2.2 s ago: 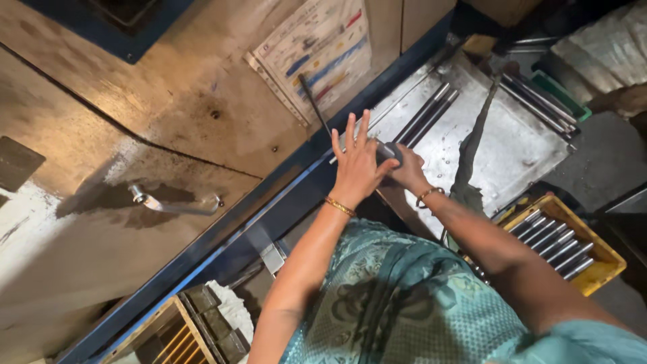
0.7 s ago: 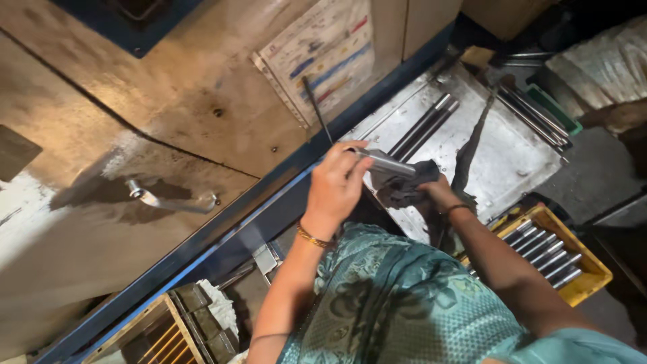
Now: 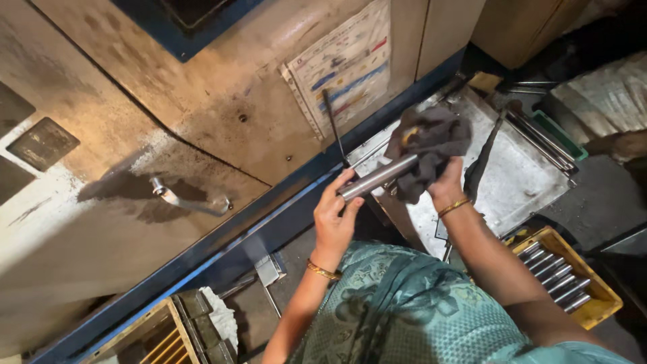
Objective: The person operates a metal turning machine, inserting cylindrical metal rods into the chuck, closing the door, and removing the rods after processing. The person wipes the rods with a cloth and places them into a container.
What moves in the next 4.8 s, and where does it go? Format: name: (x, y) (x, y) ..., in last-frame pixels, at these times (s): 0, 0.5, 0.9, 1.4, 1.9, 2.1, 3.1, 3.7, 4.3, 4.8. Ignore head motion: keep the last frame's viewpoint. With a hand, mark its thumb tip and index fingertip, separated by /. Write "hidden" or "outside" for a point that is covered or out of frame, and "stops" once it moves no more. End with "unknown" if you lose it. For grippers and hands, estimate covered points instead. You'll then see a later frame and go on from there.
shiny steel tube: (378, 177) (434, 146) (392, 119) (325, 174) (294, 224) (277, 230) (311, 230) (279, 250) (275, 258) (273, 262)
dark grey rag: (429, 150) (447, 132) (369, 194) (401, 204) (460, 210) (542, 186) (513, 174) stops
long green cloth swab: (479, 167) (479, 167) (479, 167) (479, 167) (479, 167) (479, 167) (486, 174) (432, 224) (377, 306) (323, 333)
left hand: (363, 199)/(352, 204) (305, 175)/(342, 157) (319, 175)/(362, 159) (334, 188)/(331, 176) (265, 211)/(275, 224) (251, 216)/(261, 230) (286, 216)/(292, 228) (257, 237)/(265, 244) (252, 251)/(259, 256) (252, 251)/(258, 257)
right hand: (447, 139)/(426, 130) (445, 158)/(439, 114) (360, 206)/(360, 198) (377, 219)/(375, 207) (468, 210)/(488, 212) (520, 192)/(541, 196) (479, 182)/(490, 179) (516, 243)/(506, 225) (510, 308)/(485, 284) (441, 321)/(418, 294)

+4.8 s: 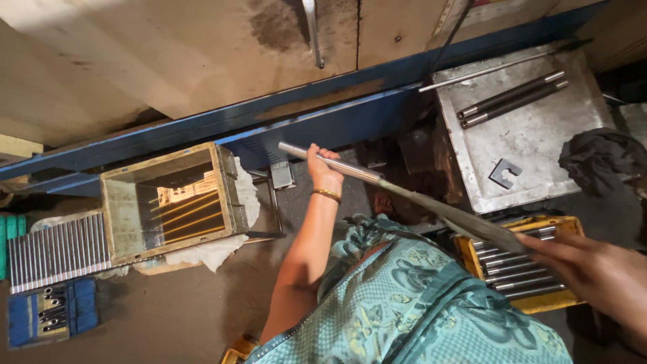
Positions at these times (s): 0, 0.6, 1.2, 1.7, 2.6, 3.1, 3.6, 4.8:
shiny steel tube: (330, 163) (323, 166) (375, 186) (385, 210) (344, 184) (341, 191) (347, 190) (393, 197)
long green cloth swab: (465, 219) (437, 228) (409, 270) (367, 295) outside (613, 236) (568, 239) (454, 237)
left hand: (313, 143)/(317, 152) (302, 145)/(310, 151) (369, 161)/(370, 172) (402, 171)/(408, 184) (353, 200)/(338, 198) (350, 197)/(350, 185) (354, 195)/(355, 187) (398, 201)/(402, 194)
right hand: (535, 263)/(518, 232) (503, 277)/(491, 246) (406, 227)/(412, 205) (448, 118)/(423, 126) (634, 153)/(643, 137) (505, 202)/(483, 178) (477, 203)/(448, 169) (533, 245)/(466, 182)

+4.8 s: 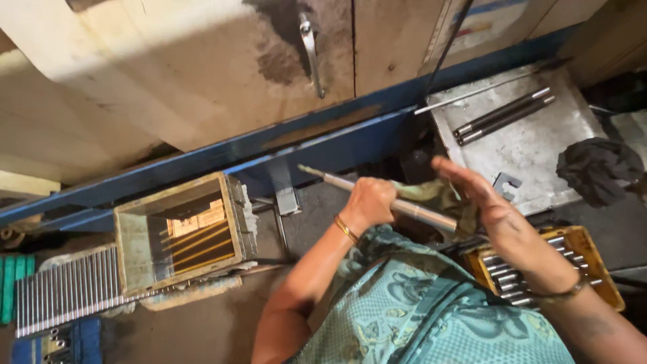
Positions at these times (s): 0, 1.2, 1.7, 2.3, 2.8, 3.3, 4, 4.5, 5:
shiny steel tube: (390, 202) (251, 240) (332, 175) (338, 181) (339, 180) (330, 186) (317, 210) (319, 222) (319, 242)
long green cloth swab: (435, 195) hidden hidden (585, 168) (546, 159) (545, 177) stops
left hand: (396, 205)/(398, 198) (240, 243)/(254, 246) (297, 153)/(304, 169) (310, 157)/(317, 170) (311, 157)/(317, 169) (301, 169)/(307, 179) (290, 192)/(297, 203) (303, 198)/(308, 209) (315, 212)/(320, 220)

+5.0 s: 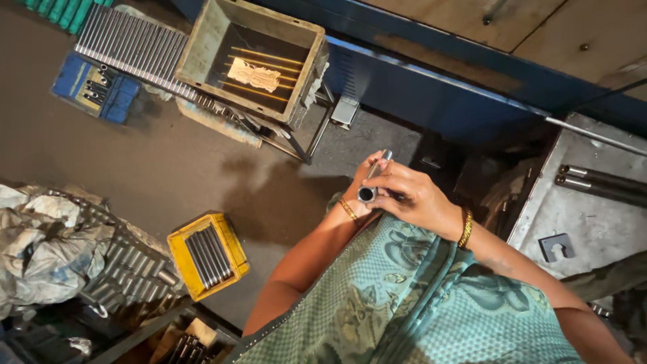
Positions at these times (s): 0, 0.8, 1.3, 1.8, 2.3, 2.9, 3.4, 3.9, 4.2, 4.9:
shiny steel tube: (375, 177) (385, 177) (388, 169) (390, 139) (418, 164) (397, 165) (411, 162) (353, 123) (322, 119) (249, 44)
left hand: (382, 149)/(382, 159) (401, 176)/(401, 174) (404, 172)/(404, 171) (398, 119)/(390, 123) (429, 141)/(411, 150) (419, 149)/(402, 155) (427, 160)/(413, 153) (361, 104)/(355, 117) (323, 100)/(325, 111) (280, 121)/(278, 120)
right hand: (373, 204)/(368, 184) (382, 191)/(385, 166) (384, 181)/(385, 158) (485, 185)/(483, 178) (433, 203)/(440, 167) (397, 219)/(391, 200) (423, 181)/(429, 151) (399, 162)/(398, 141) (369, 157)/(367, 139) (281, 64)/(284, 49)

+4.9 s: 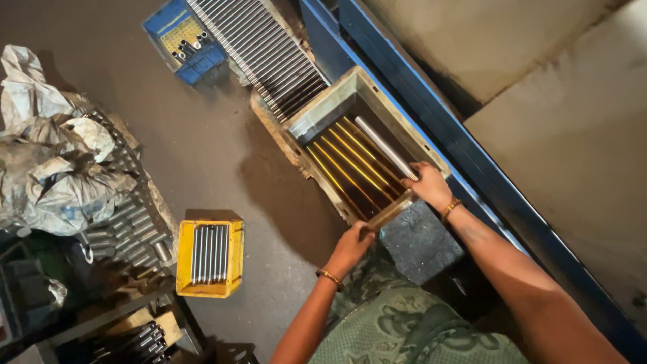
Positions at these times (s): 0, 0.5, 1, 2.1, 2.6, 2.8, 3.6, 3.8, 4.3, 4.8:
shiny steel tube: (387, 149) (382, 148) (382, 151) (365, 144) stops
left hand: (372, 234)/(367, 228) (356, 236)/(352, 232) (358, 235)/(355, 230) (386, 245)/(386, 237) (434, 281)/(435, 272) (470, 301)/(470, 292) (558, 355)/(565, 348) outside outside outside
right hand: (403, 181)/(411, 165) (401, 173)/(404, 155) (410, 177)/(407, 168) (413, 210)/(441, 183) (478, 324)/(495, 304) outside/(517, 356) outside outside outside outside

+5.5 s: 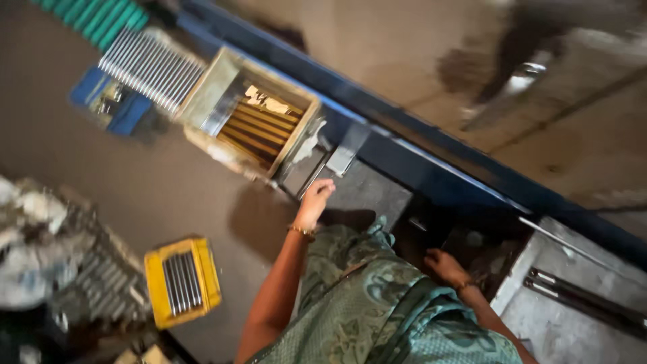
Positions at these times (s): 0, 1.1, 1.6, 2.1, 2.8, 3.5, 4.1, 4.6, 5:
shiny steel tube: (289, 119) (289, 119) (289, 119) (298, 122) (297, 122) (277, 116) (245, 86) (233, 76) (234, 72)
oily steel tube: (282, 131) (282, 131) (282, 131) (282, 131) (285, 131) (268, 120) (238, 89) (227, 81) (229, 80)
left hand: (330, 190)/(331, 185) (240, 160)/(218, 160) (245, 163)/(223, 162) (248, 166)/(225, 164) (246, 163)/(224, 161) stops
right hand: (417, 256)/(421, 245) (317, 152)/(312, 141) (292, 135)/(280, 127) (260, 121)/(250, 121) (261, 116)/(252, 118) (244, 114)/(240, 107) (210, 72)/(210, 63) (198, 64)/(198, 50) (227, 115)/(222, 114)

